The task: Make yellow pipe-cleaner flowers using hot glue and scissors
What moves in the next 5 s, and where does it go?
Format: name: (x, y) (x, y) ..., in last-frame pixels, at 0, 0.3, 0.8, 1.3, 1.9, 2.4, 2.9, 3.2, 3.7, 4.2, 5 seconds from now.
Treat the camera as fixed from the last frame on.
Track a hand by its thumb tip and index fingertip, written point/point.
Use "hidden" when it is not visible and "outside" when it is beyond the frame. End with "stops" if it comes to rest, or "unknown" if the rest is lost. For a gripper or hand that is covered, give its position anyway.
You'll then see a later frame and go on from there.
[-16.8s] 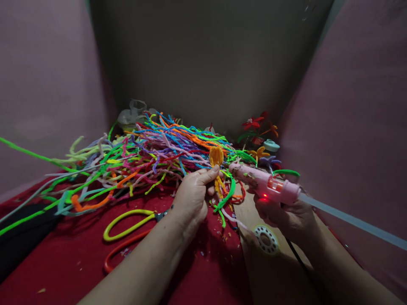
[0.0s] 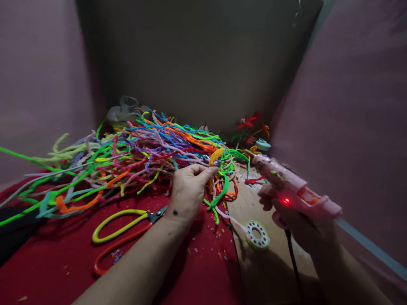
pink hot glue gun: hidden hidden (292, 208) (303, 215) stops
yellow pipe-cleaner petal: (216, 157) (216, 154) (218, 155) (242, 165) (248, 172) (252, 164) (242, 174) (241, 176) (247, 171) (246, 172) (240, 178)
yellow pipe-cleaner petal: hidden hidden hidden hidden hidden (191, 213) (190, 208) (197, 203) (215, 172) (228, 174) (227, 173)
left hand: (220, 166)/(214, 178) (221, 165)/(213, 175) (222, 166)/(214, 178) (244, 177)/(241, 193) (246, 185)/(240, 197) (215, 166)/(210, 172) (182, 220)/(178, 220) (182, 217)/(184, 221) (227, 189)/(219, 189) (227, 187)/(223, 188) (217, 187)/(214, 194)

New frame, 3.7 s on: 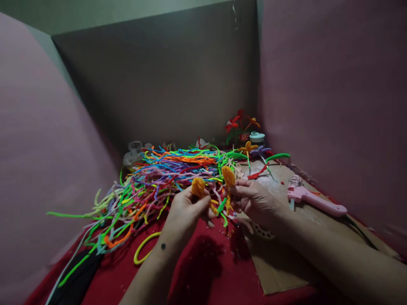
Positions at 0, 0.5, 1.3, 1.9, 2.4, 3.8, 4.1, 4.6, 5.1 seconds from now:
yellow pipe-cleaner petal: (228, 177) (228, 178) (225, 184) (225, 187) (227, 186) (222, 193) (222, 199) (223, 202) (224, 206)
yellow pipe-cleaner petal: (198, 188) (211, 186) (211, 184) (218, 187) (221, 185) (218, 190) (217, 197) (219, 202) (221, 206)
left hand: (215, 197)/(210, 199) (216, 195)/(215, 197) (209, 198)/(208, 204) (218, 202)/(218, 210) (217, 200)/(219, 211) (222, 203)/(212, 191) (216, 205)/(212, 193) (213, 215)/(217, 203) (210, 220)/(215, 210)
right hand: (229, 190)/(229, 190) (228, 191)/(229, 191) (225, 197)/(227, 196) (225, 199)/(228, 200) (226, 199)/(229, 200) (225, 203)/(225, 203) (228, 202)/(223, 204) (227, 204)/(220, 203) (233, 202)/(222, 203)

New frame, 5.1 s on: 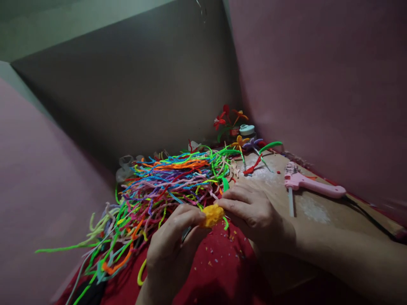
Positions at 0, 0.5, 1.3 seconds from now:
yellow pipe-cleaner petal: (210, 216) (208, 208) (206, 208)
left hand: (203, 230)/(205, 221) (204, 209)/(201, 203) (207, 204)/(201, 205)
right hand: (224, 207)/(214, 209) (217, 217)/(215, 225) (217, 217)/(222, 227)

